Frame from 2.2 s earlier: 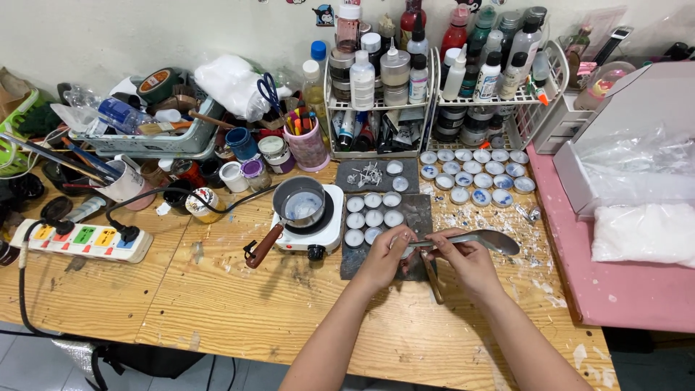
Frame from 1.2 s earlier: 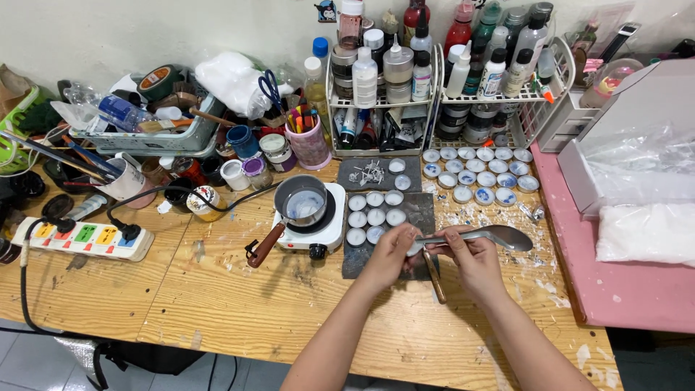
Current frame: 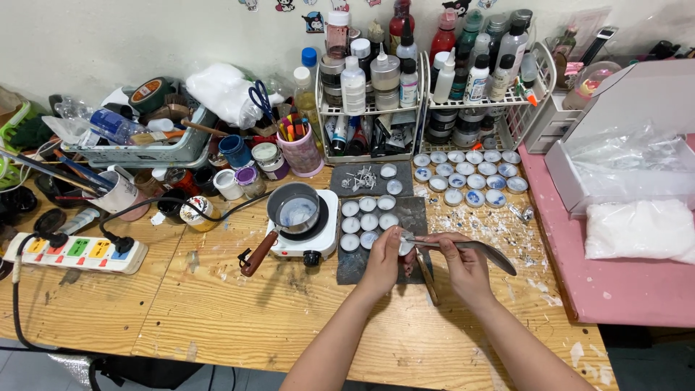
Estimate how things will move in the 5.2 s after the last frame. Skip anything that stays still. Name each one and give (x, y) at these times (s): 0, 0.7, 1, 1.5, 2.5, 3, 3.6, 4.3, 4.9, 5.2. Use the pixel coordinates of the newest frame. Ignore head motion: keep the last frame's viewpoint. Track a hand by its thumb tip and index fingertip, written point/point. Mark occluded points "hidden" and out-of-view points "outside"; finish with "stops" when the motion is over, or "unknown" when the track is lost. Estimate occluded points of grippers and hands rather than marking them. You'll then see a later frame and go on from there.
metal spoon: (467, 244) (468, 240) (465, 239) (467, 238) (456, 237) (471, 231) (469, 213) (318, 172) (459, 194) (464, 220)
white wax disc: (405, 244) (401, 243) (401, 242) (402, 239) (397, 242) (408, 230) (403, 218) (291, 208) hidden hidden
left hand: (397, 230)/(410, 244) (392, 226)/(406, 241) (392, 225)/(405, 243) (386, 221)/(412, 233) (391, 226)/(408, 238) (386, 219)/(406, 234) (399, 234)/(403, 223) (406, 240)/(407, 240) (402, 236)/(405, 232) (398, 235)/(396, 235)
right hand: (442, 242)/(429, 241) (446, 238)/(430, 239) (447, 235)/(430, 238) (447, 235)/(432, 235) (445, 234)/(430, 238) (455, 224)/(440, 226) (451, 208)/(435, 210) (300, 181)/(310, 181) (443, 191)/(428, 200) (455, 216)/(444, 220)

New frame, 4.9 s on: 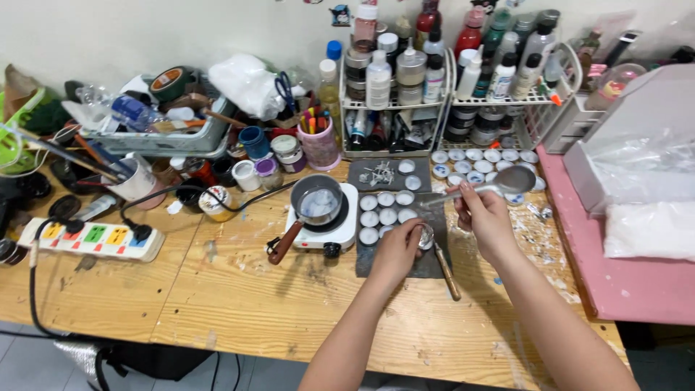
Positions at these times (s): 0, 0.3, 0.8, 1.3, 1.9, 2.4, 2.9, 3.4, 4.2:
metal spoon: (480, 188) (481, 215) (460, 249) (451, 219) stops
right hand: (464, 185)/(448, 193) (472, 210)/(460, 215) (454, 245)/(438, 229) (468, 231)/(455, 217) (438, 239)/(434, 231) stops

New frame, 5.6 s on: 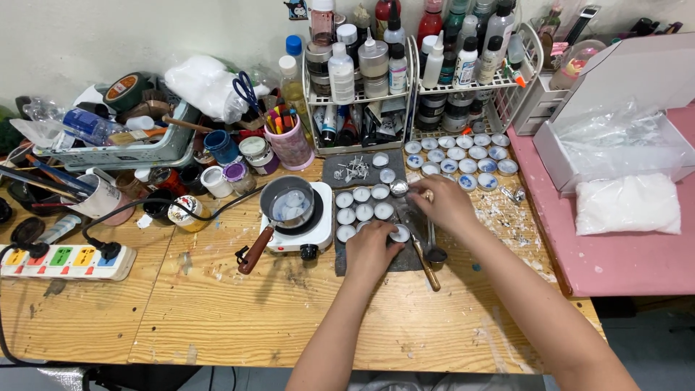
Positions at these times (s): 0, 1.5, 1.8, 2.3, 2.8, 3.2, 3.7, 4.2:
metal spoon: (431, 236) (460, 217) (480, 203) (464, 229) (441, 244) (424, 252) (436, 241) (423, 252)
aluminium tealight cup: (400, 232) (400, 214) (401, 219) (394, 226) (393, 230) (391, 226) (397, 211) (387, 215)
white wax disc: (400, 232) (400, 214) (401, 218) (394, 225) (393, 230) (391, 226) (397, 211) (387, 215)
left hand: (401, 247)/(394, 233) (406, 227)/(396, 199) (409, 230)/(399, 198) (412, 230)/(401, 213) (409, 233)/(394, 213) (405, 234)/(391, 207) (400, 221)/(392, 196) (375, 213)/(389, 195)
right hand: (412, 197)/(414, 189) (464, 220)/(460, 213) (464, 206)/(460, 207) (456, 225)/(445, 221) (429, 236)/(425, 227) (416, 248)/(415, 234) (425, 231)/(424, 224) (415, 241)/(413, 227)

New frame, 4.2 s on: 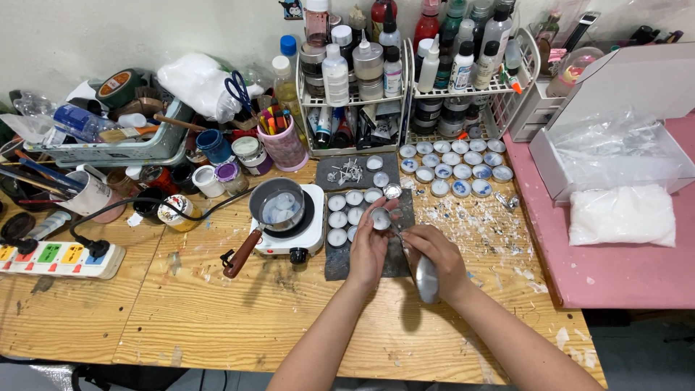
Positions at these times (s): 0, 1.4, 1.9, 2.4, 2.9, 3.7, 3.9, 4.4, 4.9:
metal spoon: (415, 258) (449, 220) (432, 250) (442, 228) (446, 226) (450, 222) (450, 221) (449, 232) (441, 219)
aluminium tealight cup: (380, 219) (388, 226) (387, 224) (385, 227) (383, 229) (383, 233) stops
white wax disc: (380, 219) (388, 226) (387, 224) (385, 227) (383, 229) (383, 233) stops
left hand: (368, 216)/(383, 199) (379, 221)/(398, 216) (376, 219)/(397, 214) (372, 218)/(396, 220) (372, 217)/(395, 224) (372, 219)/(396, 226) (373, 220)/(398, 232) stops
right hand: (407, 246)/(405, 233) (437, 218)/(423, 219) (420, 239)/(412, 230) (431, 228)/(417, 222) (432, 226)/(417, 222) (439, 222)/(421, 222) (439, 220)/(420, 223) (437, 228)/(420, 228) (433, 219)/(417, 225)

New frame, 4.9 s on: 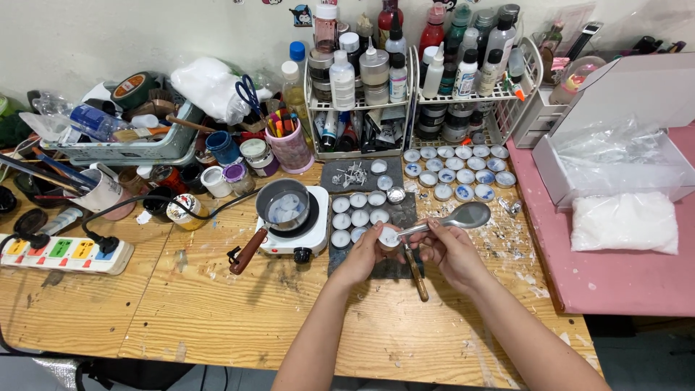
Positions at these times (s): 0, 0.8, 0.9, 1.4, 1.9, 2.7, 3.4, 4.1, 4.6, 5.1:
metal spoon: (443, 222) (463, 212) (459, 212) (433, 231) (419, 233) (389, 238) stops
aluminium tealight cup: (388, 239) (391, 230) (391, 228) (390, 228) (393, 231) (380, 239) (372, 243) (364, 249) (379, 253) (410, 205)
white wax disc: (389, 236) (391, 229) (390, 227) (391, 226) (398, 230) (421, 220) (288, 206) hidden hidden hidden
left hand: (377, 222)/(400, 234) (382, 221)/(401, 219) (380, 221)/(399, 218) (377, 216)/(401, 211) (395, 226)/(404, 218) (392, 228)/(402, 235) (396, 245)/(391, 248) (376, 232)/(378, 241) (386, 239)/(383, 238) (375, 232)/(371, 234)
right hand: (435, 221)/(420, 227) (458, 210)/(444, 219) (448, 213)/(439, 223) (427, 236)/(437, 242) (415, 238)/(409, 215) (433, 222)/(432, 211) (284, 199)/(286, 195) (394, 232)/(392, 224) (395, 245)/(395, 237) (420, 200)/(422, 197)

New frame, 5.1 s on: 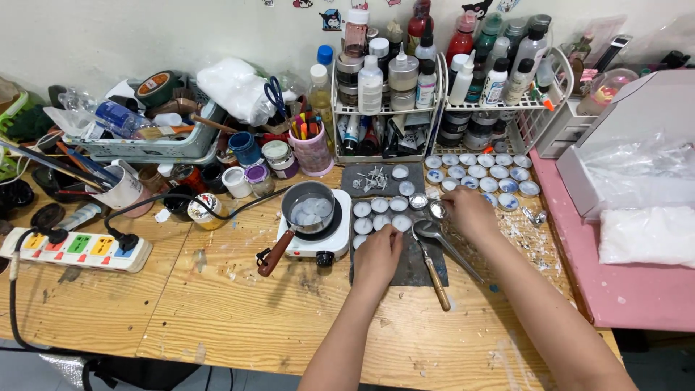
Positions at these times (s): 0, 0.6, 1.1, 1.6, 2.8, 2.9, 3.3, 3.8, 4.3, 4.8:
metal spoon: (447, 248) (447, 248) (447, 248) hidden (489, 250) (484, 254) (460, 269) (456, 270) (468, 256) (493, 236)
aluminium tealight cup: (437, 209) (430, 196) (430, 187) (429, 175) stops
tealight candle in aluminium cup: (406, 188) (406, 188) (404, 184) (419, 226) (416, 235) (416, 235) (421, 236) stops
left hand: (400, 235)/(394, 237) (410, 257)/(402, 258) (413, 257)/(403, 258) (396, 222)/(421, 229) (401, 225)/(424, 224) (402, 225)/(422, 224) (411, 229)/(427, 223) stops
right hand: (443, 205)/(444, 201) (426, 204)/(428, 192) (398, 196)/(409, 183) (418, 245)/(426, 207) (466, 248)/(459, 253) (460, 250)/(454, 252) (442, 258)/(439, 250) (436, 258)/(436, 248) (440, 245)/(437, 238) (461, 232)/(454, 239)

